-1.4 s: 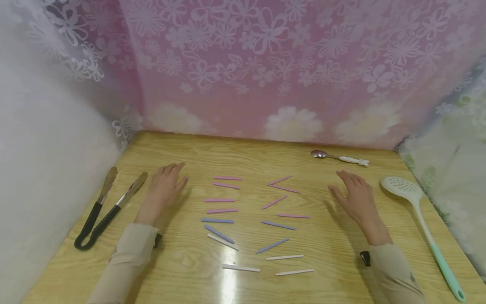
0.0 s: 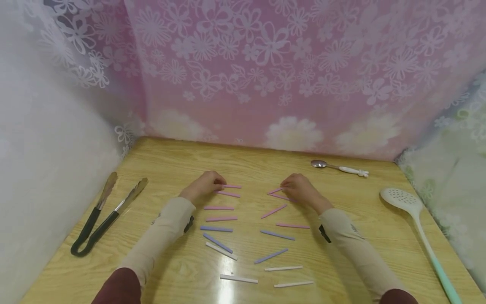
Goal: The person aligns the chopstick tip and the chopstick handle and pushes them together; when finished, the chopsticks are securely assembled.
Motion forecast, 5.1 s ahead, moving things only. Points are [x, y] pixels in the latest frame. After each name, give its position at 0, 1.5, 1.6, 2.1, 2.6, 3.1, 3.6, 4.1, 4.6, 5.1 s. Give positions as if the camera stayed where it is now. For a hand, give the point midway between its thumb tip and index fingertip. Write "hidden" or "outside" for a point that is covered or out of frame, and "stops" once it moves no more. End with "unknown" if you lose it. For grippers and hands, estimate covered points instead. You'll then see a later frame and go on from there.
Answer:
purple chopstick handle: [229, 187] [242, 184] [242, 183] [241, 187] [243, 192] [243, 192] [241, 185] stops
purple chopstick tip: [279, 190] [268, 185] [268, 185] [266, 187] [268, 193] [268, 195] [267, 187] stops
left hand: [231, 186] [242, 186] [241, 186] [241, 189] [244, 193] [245, 193] [241, 185] stops
right hand: [287, 187] [277, 187] [277, 187] [277, 190] [274, 195] [273, 196] [277, 189] stops

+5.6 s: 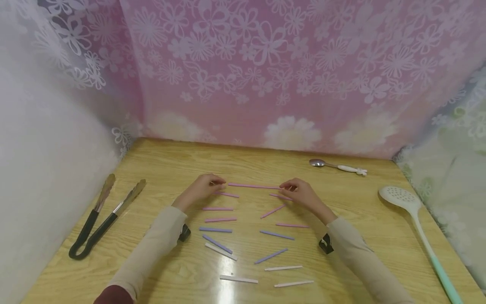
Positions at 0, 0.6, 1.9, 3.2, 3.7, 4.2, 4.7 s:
purple chopstick handle: [226, 195] [226, 195] [242, 193] stops
purple chopstick tip: [279, 197] [283, 197] [271, 195] [268, 196] stops
left hand: [230, 185] [230, 191] [243, 194] stops
right hand: [285, 190] [287, 197] [276, 197] stops

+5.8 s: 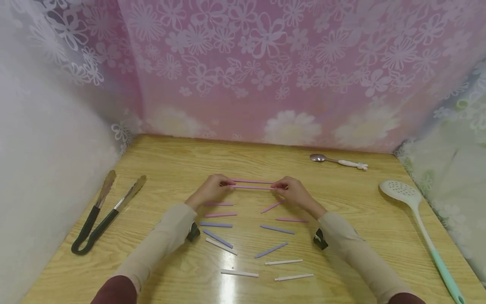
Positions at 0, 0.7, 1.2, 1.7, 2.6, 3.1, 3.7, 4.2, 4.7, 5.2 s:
pink chopstick handle: [219, 204] [219, 204] [219, 204] [219, 204] [219, 204] [221, 205] [224, 201] [231, 198] [235, 200] [237, 199]
pink chopstick tip: [272, 207] [272, 207] [272, 207] [272, 207] [273, 206] [273, 206] [274, 203] [265, 203] stops
left hand: [239, 187] [239, 187] [239, 186] [233, 187] [227, 204] [228, 206] [231, 203] [241, 200] [244, 201] [245, 200]
right hand: [277, 189] [276, 190] [277, 189] [283, 192] [281, 205] [280, 206] [280, 204] [272, 204] stops

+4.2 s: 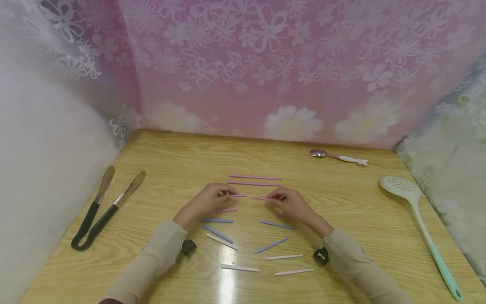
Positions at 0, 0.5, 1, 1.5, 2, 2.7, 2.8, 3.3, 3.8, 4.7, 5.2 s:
pink chopstick handle: [234, 196] [238, 197] [241, 196] [243, 197] [245, 197] [246, 197] [246, 198] [243, 196] [240, 192] stops
left hand: [241, 196] [244, 197] [245, 197] [248, 196] [250, 198] [252, 198] [251, 199] [244, 195] [240, 192] stops

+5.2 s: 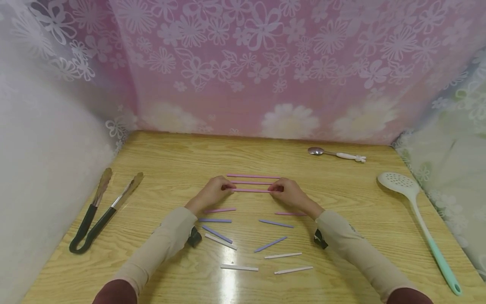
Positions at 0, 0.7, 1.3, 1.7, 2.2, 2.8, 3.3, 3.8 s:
pink chopstick handle: [220, 211] [220, 211] [220, 211] [221, 212] [221, 211] [227, 207] [239, 207] [240, 206]
pink chopstick tip: [291, 215] [291, 215] [291, 215] [289, 218] [288, 217] [287, 211] [270, 212] [267, 211]
left hand: [240, 190] [237, 188] [229, 204] [228, 211] [228, 211] [234, 207] [245, 207] [247, 207]
right hand: [275, 192] [280, 190] [289, 205] [290, 212] [291, 215] [288, 210] [274, 210] [273, 211]

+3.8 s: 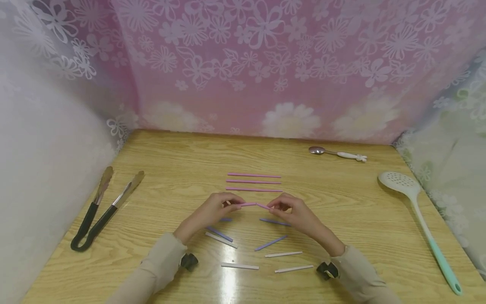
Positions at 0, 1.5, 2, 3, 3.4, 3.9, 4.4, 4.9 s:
pink chopstick tip: [270, 209] [269, 209] [268, 210] [272, 212] [271, 210] [266, 201] stops
left hand: [248, 205] [251, 209] [249, 210] [250, 211] [242, 209] [238, 199] stops
right hand: [274, 210] [273, 212] [272, 212] [280, 213] [277, 212] [274, 201] stops

